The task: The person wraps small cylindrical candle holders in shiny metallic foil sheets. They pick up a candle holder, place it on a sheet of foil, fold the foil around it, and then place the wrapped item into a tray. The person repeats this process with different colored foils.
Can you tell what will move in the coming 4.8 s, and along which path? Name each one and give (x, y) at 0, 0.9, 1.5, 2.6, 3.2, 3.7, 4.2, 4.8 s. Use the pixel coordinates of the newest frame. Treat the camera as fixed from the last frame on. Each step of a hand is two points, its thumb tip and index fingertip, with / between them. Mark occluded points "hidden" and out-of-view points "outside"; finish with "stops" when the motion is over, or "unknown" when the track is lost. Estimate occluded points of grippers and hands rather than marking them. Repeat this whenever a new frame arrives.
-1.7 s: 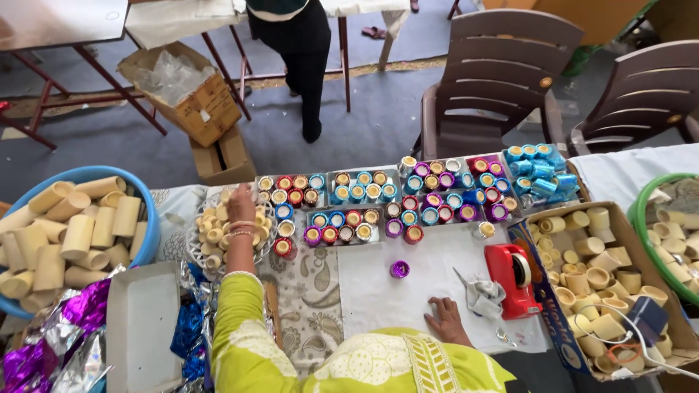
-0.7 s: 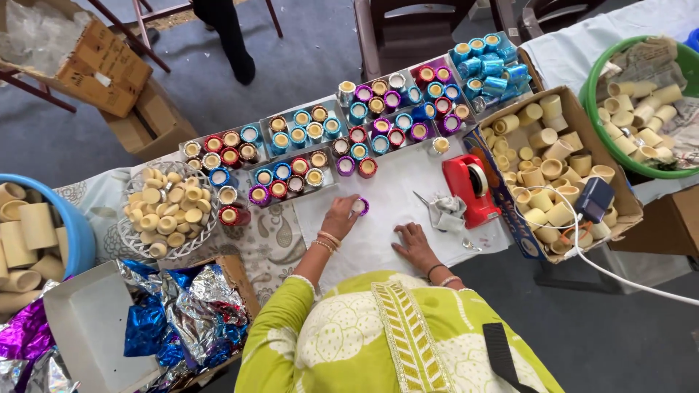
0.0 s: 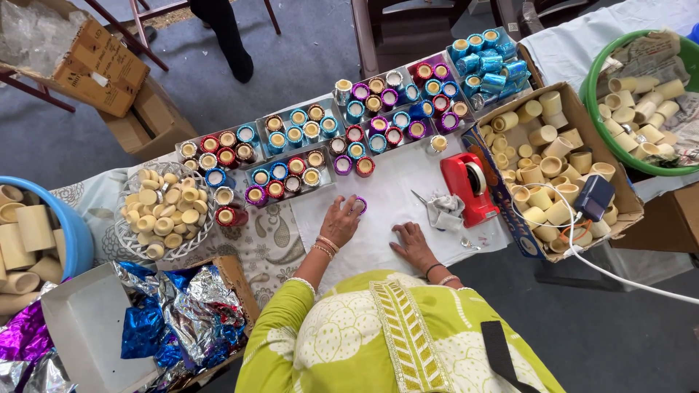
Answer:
purple foil-wrapped candle holder: (357, 205) (358, 207) (358, 206) (365, 217) (392, 180) (419, 154) (426, 156) (426, 156)
small white tealight: (357, 204) (358, 206) (359, 206) (366, 216) (395, 179) (422, 152) (428, 155) (428, 155)
left hand: (357, 220)/(361, 206) (352, 223)/(355, 210) (363, 217)/(358, 188) (372, 227)/(361, 196) (393, 193)/(392, 163) (418, 167)/(418, 138) (418, 170)/(418, 140) (363, 273)/(364, 245)
right hand: (391, 244)/(393, 229) (392, 244)/(394, 228) (391, 245)/(394, 229) (378, 216)/(373, 217) (403, 234)/(405, 228) (401, 235)/(404, 226) (401, 236)/(404, 228) (402, 224)/(405, 218)

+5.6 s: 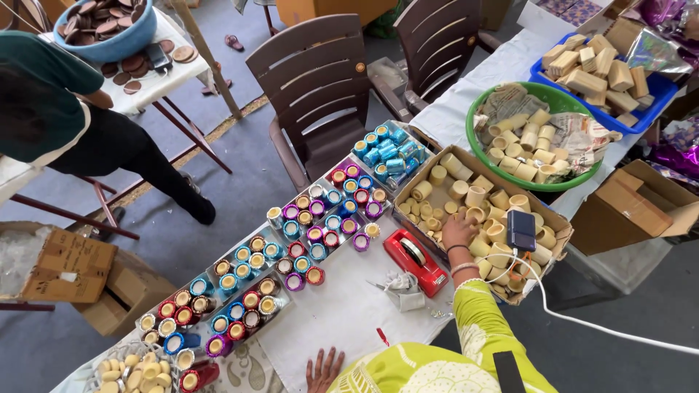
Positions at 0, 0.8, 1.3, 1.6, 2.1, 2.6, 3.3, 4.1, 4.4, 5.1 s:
bare wooden candle holder: hidden (472, 214) (356, 279) (320, 341) (315, 359) (311, 358) (300, 353) (262, 351) (261, 354) (298, 363)
white wiping cloth: (403, 289) (403, 289) (403, 289) (403, 289) (412, 273) (384, 270) (313, 342) (309, 303) (272, 326) (344, 337)
left hand: (354, 377)/(343, 348) (354, 371)/(346, 345) (357, 338)/(339, 304) (344, 334)/(331, 320) (338, 348)/(323, 337) (338, 344)/(321, 333) (331, 335)/(319, 322) (299, 326)/(280, 308) (306, 322)/(280, 307) (335, 349)/(316, 327)
right hand: (452, 222)/(456, 218) (455, 215)/(456, 214) (361, 277)/(360, 262) (352, 305)/(346, 288) (392, 271)/(385, 266) (390, 268)/(384, 259) (328, 330)/(314, 329) (328, 289)/(321, 279) (299, 323)/(289, 310) (353, 320)/(356, 328)

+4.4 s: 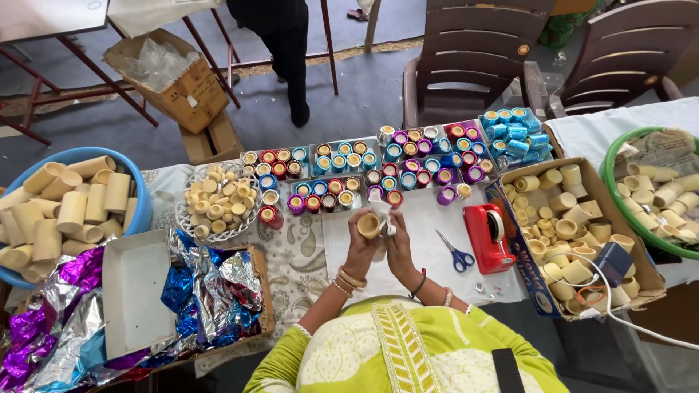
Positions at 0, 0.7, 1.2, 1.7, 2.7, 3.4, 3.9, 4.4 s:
bare wooden candle holder: (368, 225) (366, 260) (351, 241) (343, 242) stops
white wiping cloth: (381, 212) (392, 272) (428, 241) (414, 253) (427, 228) stops
dark blue and silver foil piece: hidden hidden hidden (219, 282) (219, 282) (219, 282) (224, 278) (237, 274)
left hand: (382, 236)/(367, 212) (379, 278)/(372, 252) (359, 257)/(353, 230) (308, 296)/(307, 290) (220, 295)/(215, 287) (232, 309)/(228, 309) (235, 320)/(232, 315) (246, 307)/(227, 300)
right hand: (378, 233)/(376, 217) (397, 268)/(394, 277) (442, 235)/(444, 224) (420, 268)/(420, 252) (414, 259)/(409, 254) (344, 254)/(338, 247) (263, 279)/(250, 283) (270, 259)/(270, 255)

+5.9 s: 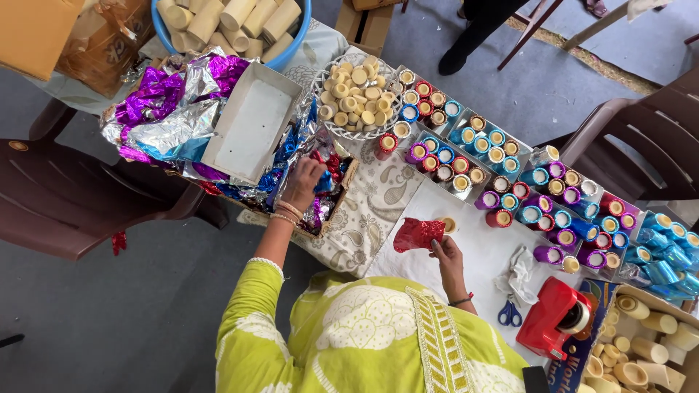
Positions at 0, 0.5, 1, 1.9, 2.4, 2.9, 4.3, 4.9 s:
dark blue and silver foil piece: (321, 179) (321, 194) (316, 185) (307, 170) (323, 186) (333, 169) hidden hidden
red foil sheet: (418, 235) (422, 240) (418, 246) (426, 248) (426, 244) (428, 245) (432, 239) (441, 250)
left hand: (305, 178)/(325, 167) (331, 204)/(312, 170) (326, 206)/(336, 190) (305, 181)/(307, 170) (321, 196)/(318, 186) (309, 180)/(307, 181) (304, 195)/(311, 194) (432, 248)/(435, 227)
right hand: (434, 241)/(432, 242) (437, 247)/(434, 248) (433, 254)/(431, 255) (441, 255)/(437, 255) (437, 254)/(437, 252) (440, 255)/(439, 255) (443, 252)/(446, 250) (458, 245)/(455, 244)

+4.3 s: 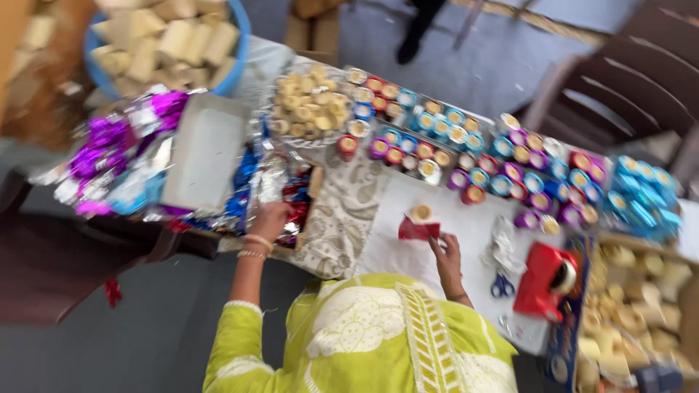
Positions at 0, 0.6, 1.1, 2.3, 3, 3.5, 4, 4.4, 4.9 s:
red foil sheet: (418, 229) (431, 238) (409, 238) (381, 230) (324, 238) (321, 240) (351, 239) (398, 237) (368, 224)
light blue foil sheet: hidden hidden hidden hidden hidden (270, 206) (325, 208) (409, 196) (437, 204)
left hand: (282, 212)/(290, 211) (418, 239)/(418, 218) (379, 223)/(380, 219) (309, 215)/(311, 212) (295, 192)/(296, 186) (255, 186)/(251, 186) (315, 192)/(310, 187) (400, 226)/(385, 190) (361, 210)/(361, 200)
right hand: (431, 240)/(434, 237) (441, 231)/(439, 230) (431, 233)/(430, 231) (390, 214)/(383, 207) (308, 218)/(316, 209) (307, 219)/(311, 208) (352, 210)/(347, 206) (404, 208)/(398, 205) (430, 213)/(424, 211)

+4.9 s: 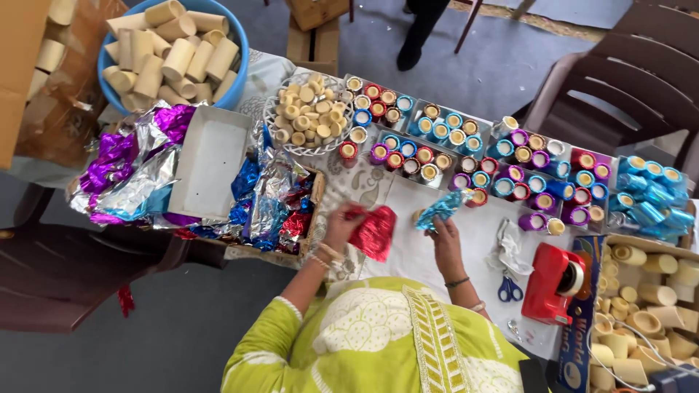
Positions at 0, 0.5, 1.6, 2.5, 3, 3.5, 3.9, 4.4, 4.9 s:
red foil sheet: (372, 231) (309, 218) (294, 211) (299, 214) (304, 221) (334, 240) stops
light blue foil sheet: (442, 209) (458, 224) (449, 234) (478, 254) (488, 255) (485, 265) (486, 275) (491, 273) (501, 284)
left hand: (366, 217)/(366, 207) (291, 211)/(293, 201) (292, 236)/(302, 229) (298, 237)/(304, 231) (295, 214)/(294, 203) (483, 255)/(510, 250) (473, 255)/(483, 253) (488, 268)/(497, 253) (495, 278)/(514, 264)
right hand: (436, 218)/(429, 215) (452, 231)/(447, 231) (444, 245)/(448, 241) (470, 265)/(474, 263) (481, 268)/(485, 258) (473, 274)/(482, 261) (496, 278)/(497, 267) (502, 272)/(501, 271) (496, 283)/(508, 275)

